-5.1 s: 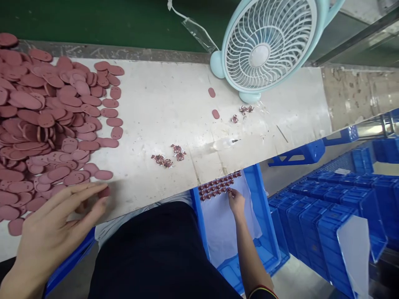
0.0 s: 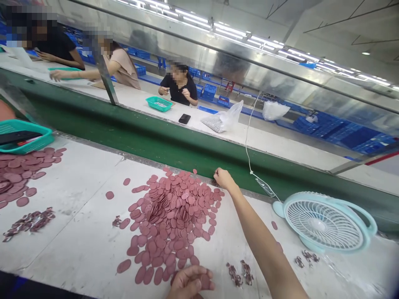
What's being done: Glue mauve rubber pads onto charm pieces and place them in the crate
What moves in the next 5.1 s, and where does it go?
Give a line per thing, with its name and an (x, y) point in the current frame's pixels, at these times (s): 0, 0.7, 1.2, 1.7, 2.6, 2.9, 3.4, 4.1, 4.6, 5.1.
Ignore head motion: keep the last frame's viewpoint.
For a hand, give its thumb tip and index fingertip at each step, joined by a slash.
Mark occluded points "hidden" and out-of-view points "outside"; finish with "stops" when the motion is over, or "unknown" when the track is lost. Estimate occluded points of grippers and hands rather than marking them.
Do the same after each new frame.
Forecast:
mauve oval rubber pad: hidden (204, 280) (205, 280) (204, 278) outside outside outside outside outside outside
mauve and metal charm: hidden hidden hidden hidden hidden (243, 272) outside outside outside outside
bunch of mauve and metal charms: (216, 177) hidden hidden hidden (242, 218) stops
right hand: (213, 178)/(215, 174) (206, 176)/(208, 172) (205, 178)/(207, 175) (207, 175)/(210, 173) (249, 267)/(245, 259) (246, 269)/(244, 271) outside outside outside outside

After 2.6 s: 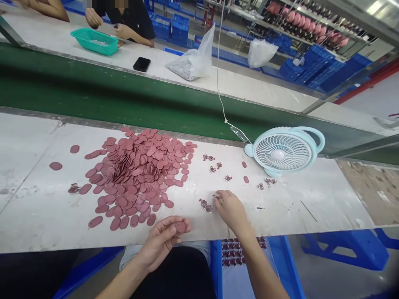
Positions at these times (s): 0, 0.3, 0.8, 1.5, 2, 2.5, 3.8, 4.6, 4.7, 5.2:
clear glue bottle: hidden (246, 208) (246, 208) (246, 208) (246, 208) (246, 208) (246, 208) (246, 208) (246, 208) (256, 230)
mauve oval rubber pad: (180, 226) (190, 227) (200, 232) (205, 238) (205, 234) (210, 231) (258, 265) hidden hidden hidden
mauve oval rubber pad: (169, 203) (169, 203) (169, 203) (169, 203) (169, 203) (169, 203) (170, 210) (193, 227) (201, 233) (206, 233)
mauve and metal charm: hidden (213, 202) (213, 233) (209, 235) (208, 232) (214, 231) (259, 266) hidden hidden hidden
left hand: (177, 227)/(181, 220) (187, 230)/(189, 221) (197, 239)/(199, 226) (201, 245)/(200, 246) (201, 242)/(203, 243) (201, 237)/(203, 230) (175, 210)/(171, 205) (191, 227)/(194, 219) (199, 232)/(202, 224) (203, 227)/(208, 223)
right hand: (218, 197)/(216, 193) (216, 200)/(214, 201) (215, 235)/(211, 228) (210, 238)/(205, 231) (210, 234)/(207, 231) (219, 232)/(215, 227) (256, 261)/(260, 260) (259, 235)/(243, 231) (263, 221)/(239, 210) (256, 233)/(238, 225)

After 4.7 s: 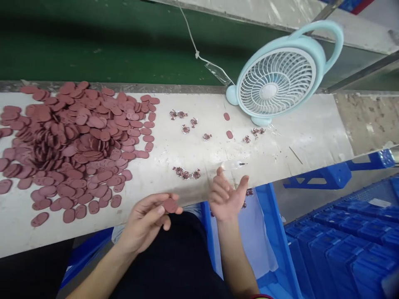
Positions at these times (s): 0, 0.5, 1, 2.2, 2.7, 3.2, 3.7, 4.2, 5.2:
clear glue bottle: (228, 166) (233, 192) (225, 204) hidden (222, 222) (221, 215) (227, 165) stops
mauve oval rubber pad: (170, 205) (173, 205) (175, 210) (175, 212) (174, 210) (173, 211) (161, 205) (159, 200) (169, 212)
mauve and metal charm: (196, 174) (196, 174) (196, 174) (196, 174) (196, 174) (196, 174) (196, 174) (208, 177) (176, 208)
left hand: (166, 205)/(168, 196) (169, 199)/(176, 194) (174, 216)/(179, 195) (171, 211)/(182, 201) (169, 209)/(181, 200) (168, 209)/(180, 200) (155, 203)/(162, 196) (154, 199)/(161, 194) (170, 221)/(171, 208)
right hand: (246, 176)/(219, 170) (228, 198)/(209, 190) (215, 205)/(199, 195) unknown

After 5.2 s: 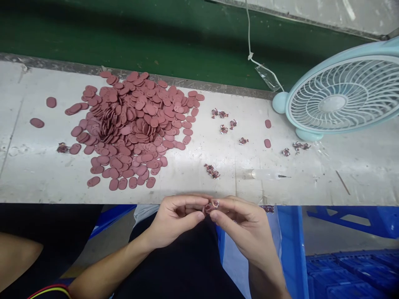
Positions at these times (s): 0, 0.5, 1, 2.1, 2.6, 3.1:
mauve oval rubber pad: (208, 207) (210, 206) (211, 202) (288, 234) (268, 221) (269, 219)
mauve oval rubber pad: (180, 145) (180, 145) (180, 145) (186, 145) (188, 145) (191, 172)
mauve and metal charm: (212, 205) (214, 204) (214, 200) (293, 233) (271, 221) (272, 220)
left hand: (205, 216)/(209, 203) (207, 210)/(207, 213) (209, 207)/(209, 215) (187, 148)/(180, 146) (192, 147)/(184, 145) (189, 172)/(189, 166)
right hand: (212, 214)/(211, 204) (213, 213)/(214, 207) (213, 208)/(215, 204) (292, 232)/(290, 232) (268, 216)/(270, 216) (266, 214)/(270, 213)

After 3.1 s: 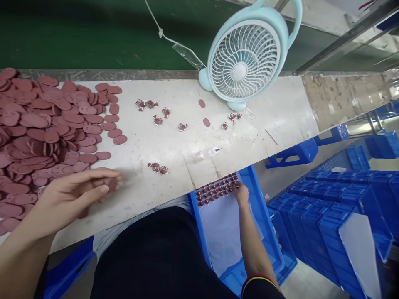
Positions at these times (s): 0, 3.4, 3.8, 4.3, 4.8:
clear glue bottle: (204, 154) (204, 204) (201, 155) stops
mauve oval rubber pad: (112, 183) (122, 211) (114, 208) (111, 205) (116, 208)
mauve and metal charm: (163, 169) (163, 169) (163, 169) (167, 173) (168, 191)
left hand: (113, 183)/(118, 175) (145, 214)/(147, 198) (135, 210)/(139, 195) (127, 206)/(132, 193) (139, 209)/(142, 195)
right hand: (232, 183)/(235, 181) (202, 193)/(190, 184) (212, 151)/(201, 150) (164, 174)/(160, 171) (170, 194)/(158, 192)

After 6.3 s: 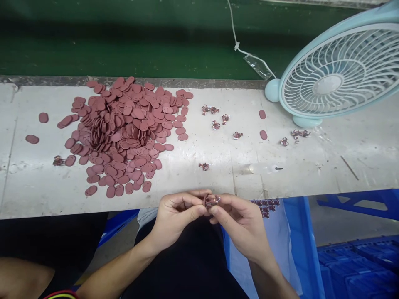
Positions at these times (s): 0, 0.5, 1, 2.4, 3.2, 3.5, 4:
clear glue bottle: (259, 169) (259, 169) (259, 169) (261, 169) (261, 220) (257, 222) (255, 227)
mauve oval rubber pad: (209, 201) (283, 210) (283, 220) hidden hidden hidden hidden
mauve oval rubber pad: (168, 147) (171, 147) (177, 156) (211, 211) (202, 205) (204, 208) (201, 209)
mauve and metal charm: (213, 200) (288, 212) (284, 220) hidden hidden hidden hidden
left hand: (205, 207)/(205, 207) (172, 155)/(177, 151) (175, 160)/(178, 146) (206, 212)/(207, 200) (207, 213)/(211, 193) (206, 213)/(212, 196) (204, 214)/(210, 197)
right hand: (212, 210)/(208, 201) (289, 217)/(290, 212) (280, 216)/(282, 216) (275, 165)/(261, 158) (253, 223)/(250, 200) (245, 220)/(248, 200) (246, 225)/(243, 203)

